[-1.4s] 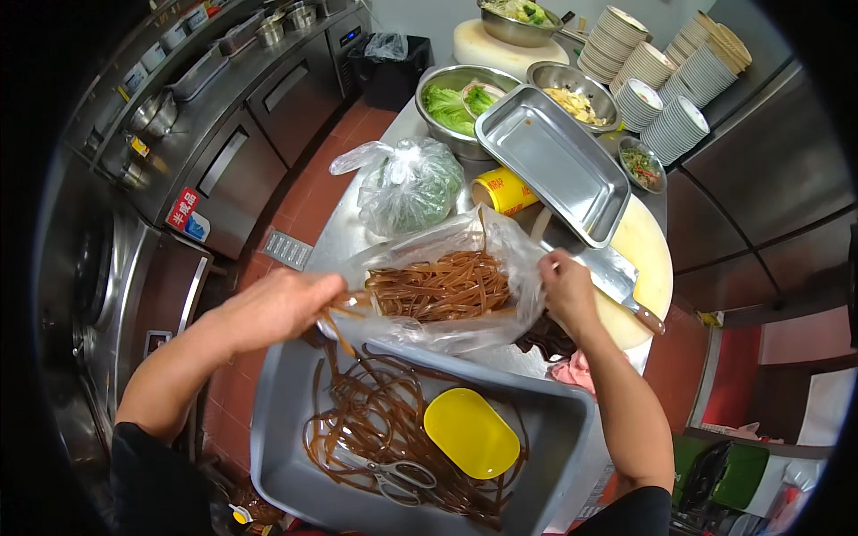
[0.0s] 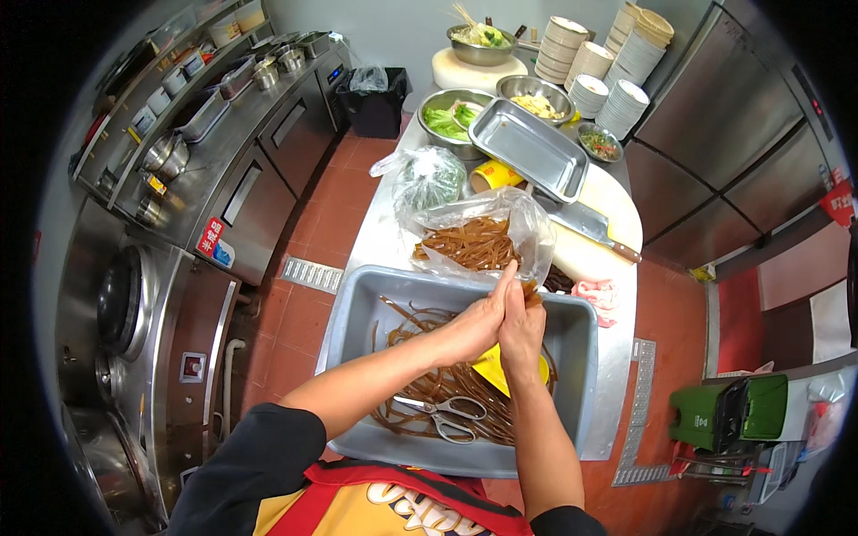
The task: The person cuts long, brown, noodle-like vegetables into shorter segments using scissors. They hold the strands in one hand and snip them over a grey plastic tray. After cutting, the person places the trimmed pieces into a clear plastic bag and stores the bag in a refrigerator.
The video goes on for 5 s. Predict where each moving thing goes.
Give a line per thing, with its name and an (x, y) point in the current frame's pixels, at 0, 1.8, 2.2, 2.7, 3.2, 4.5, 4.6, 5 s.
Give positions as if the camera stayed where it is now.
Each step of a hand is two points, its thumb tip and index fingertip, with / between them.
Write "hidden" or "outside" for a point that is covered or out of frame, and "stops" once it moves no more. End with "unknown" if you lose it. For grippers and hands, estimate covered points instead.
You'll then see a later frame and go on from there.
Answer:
grey-handled scissors: (440, 413) (429, 409) (469, 384) (445, 352) (479, 222) (472, 284) (475, 274) (478, 268)
small bunch of brown strands: hidden (431, 221) (425, 228) (419, 227) stops
left hand: (507, 316)/(511, 260) (470, 227)/(462, 235) (465, 237)/(457, 245) (463, 234)/(457, 243) (474, 235)/(468, 244) (464, 226)/(451, 234) stops
right hand: (516, 281)/(502, 288) (441, 416)/(435, 401) (476, 407)/(482, 379) (443, 366)/(455, 341) (471, 244)/(495, 211) (486, 280)/(455, 287) (486, 267)/(454, 277) (474, 252)/(459, 272)

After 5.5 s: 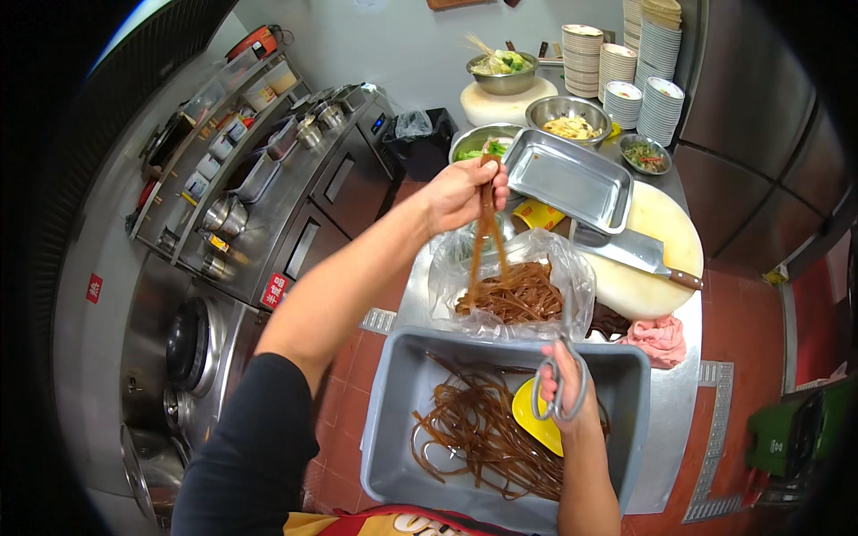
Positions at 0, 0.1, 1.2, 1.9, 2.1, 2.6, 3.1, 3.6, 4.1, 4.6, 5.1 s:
grey-handled scissors: (562, 364) (579, 368) (599, 498) (576, 495) (564, 485) (541, 469) (604, 518) (661, 478) (656, 453) (650, 459) (650, 459)
yellow oval dish: (543, 415) (543, 415) (543, 415) (543, 415) (543, 415) (543, 415) (543, 415) (543, 415) (543, 415) (551, 418) (681, 362)
small bunch of brown strands: (487, 208) (502, 210) (540, 402) (541, 408) (540, 409) (533, 414) (549, 433) (557, 381) (549, 302) hidden hidden
left hand: (495, 166)/(502, 177) (482, 170)/(492, 176) (518, 376)/(523, 379) (515, 384)/(519, 385) (514, 383)/(519, 385) (511, 387)/(516, 388) (541, 438)/(543, 432) (561, 376)/(562, 369) (545, 306)/(549, 294) (472, 455)/(485, 434) (464, 463)/(465, 451)
right hand: (558, 344)/(544, 352) (575, 356)/(561, 363) (595, 487)/(586, 490) (572, 487)/(561, 495) (561, 476)/(548, 487) (538, 456)/(528, 469) (594, 513)/(586, 516) (658, 471)/(673, 467) (656, 444)/(670, 430) (600, 428)/(604, 428) (697, 394)/(693, 397)

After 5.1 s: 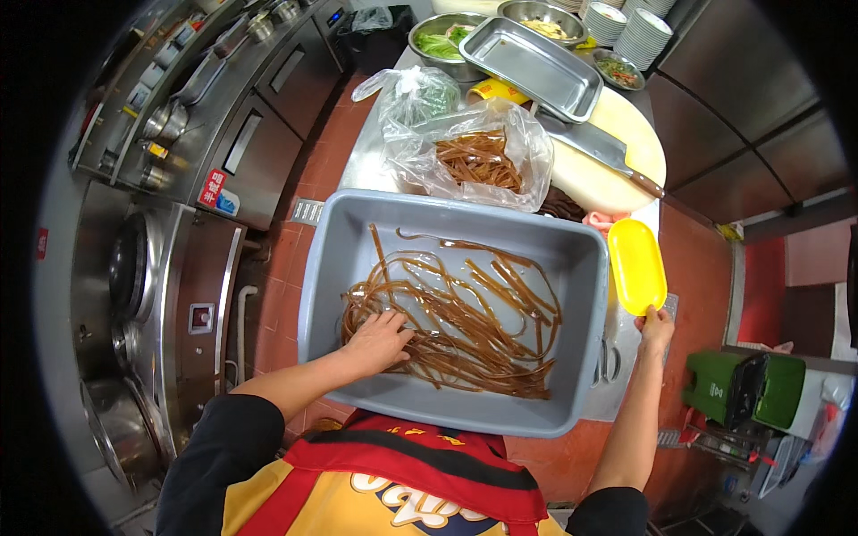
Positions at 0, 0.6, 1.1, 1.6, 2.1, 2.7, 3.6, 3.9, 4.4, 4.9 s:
handful of short brown strands: (516, 289) (516, 289) (509, 265) (525, 276) (499, 287) (492, 141) hidden hidden hidden hidden
left hand: (409, 348)/(410, 335) (470, 287)/(476, 276) (474, 272)/(472, 258) (489, 308)/(496, 313) (451, 297)/(451, 285) (441, 317)/(444, 317) (432, 332)/(439, 314) (427, 313)/(426, 312) (381, 333)/(386, 327) (434, 334)/(433, 320)
right hand: (651, 305)/(646, 307) (542, 298)/(551, 283) (509, 281)/(512, 276) (558, 250)/(544, 253) (534, 260)/(522, 258) (515, 126)/(503, 129) (577, 425)/(570, 421) (718, 419)/(729, 412) (550, 298)/(554, 293) (545, 317)/(545, 301)

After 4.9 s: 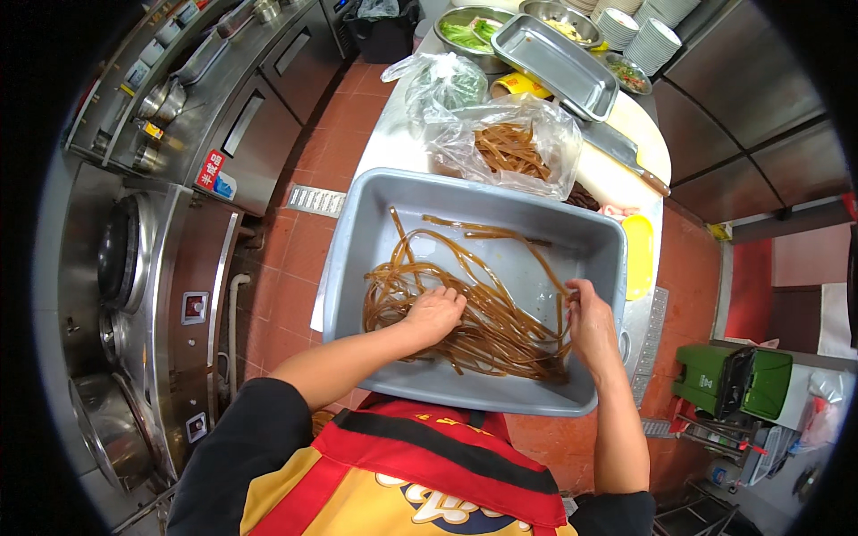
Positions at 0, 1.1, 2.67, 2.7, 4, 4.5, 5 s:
few short brown strands: (559, 297) hidden (560, 266) (561, 264) hidden hidden hidden
left hand: (455, 319)/(454, 305) (487, 336)/(508, 302) (414, 297)/(420, 295) (412, 295)/(418, 295) (472, 296)/(478, 288) (537, 298)/(538, 299) (529, 286)/(530, 288)
right hand: (574, 302)/(574, 286) (490, 340)/(488, 346) (576, 251)/(570, 256) (577, 243)/(570, 247) (546, 333)/(545, 327) (560, 305)/(564, 300) (582, 284)/(580, 284)

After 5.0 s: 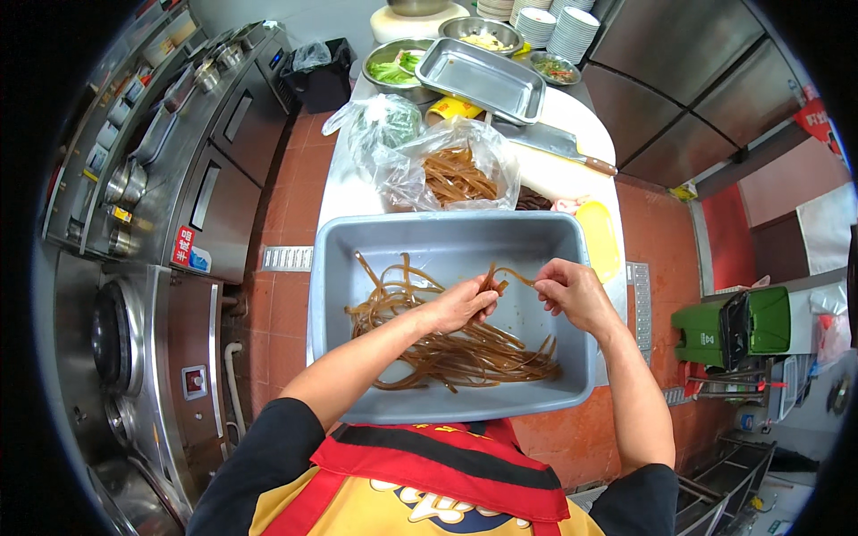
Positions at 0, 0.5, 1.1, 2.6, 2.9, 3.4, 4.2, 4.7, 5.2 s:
bundle of long brown strands: (459, 335) (463, 325) (467, 328) (407, 310) (398, 315) (438, 341) (370, 297) (298, 279) (453, 291)
single short brown strand: hidden hidden hidden (509, 270) (468, 172) hidden hidden hidden hidden
left hand: (498, 296)/(499, 298) (492, 268)/(503, 279) (514, 285)/(519, 298) (399, 291)/(391, 300) (375, 315)/(366, 323) (462, 342)/(459, 335) (391, 50)/(404, 94) unknown
right hand: (544, 281)/(543, 281) (573, 259)/(564, 260) (513, 269)/(509, 272) (538, 264)/(538, 258) (521, 167)/(521, 168) (542, 340)/(542, 339) (510, 240)/(509, 233) (466, 315)/(470, 310) (500, 275)/(505, 271)

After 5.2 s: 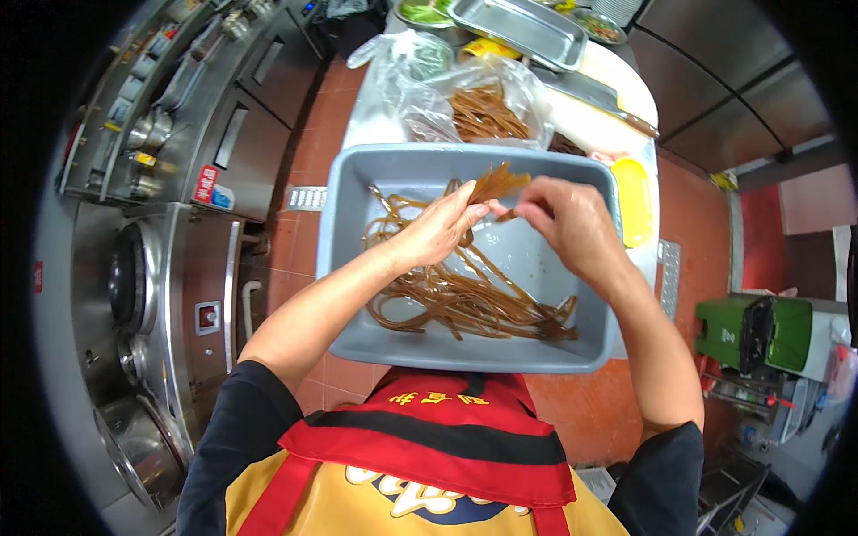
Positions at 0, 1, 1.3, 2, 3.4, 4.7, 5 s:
bundle of long brown strands: (469, 221) (500, 265) (524, 266) (496, 253) (499, 257) (498, 234) (473, 180)
left hand: (488, 205)/(497, 187) (523, 262)/(520, 251) (548, 278)/(554, 261) (514, 255)/(520, 267) (516, 264)/(503, 273) (519, 255)/(521, 254) (463, 196)/(474, 216)
right hand: (523, 210)/(529, 207) (550, 296)/(552, 288) (555, 259)/(547, 252) (525, 239)/(534, 230) (607, 179)/(591, 167) (525, 164)/(507, 189) (540, 94)/(519, 123)

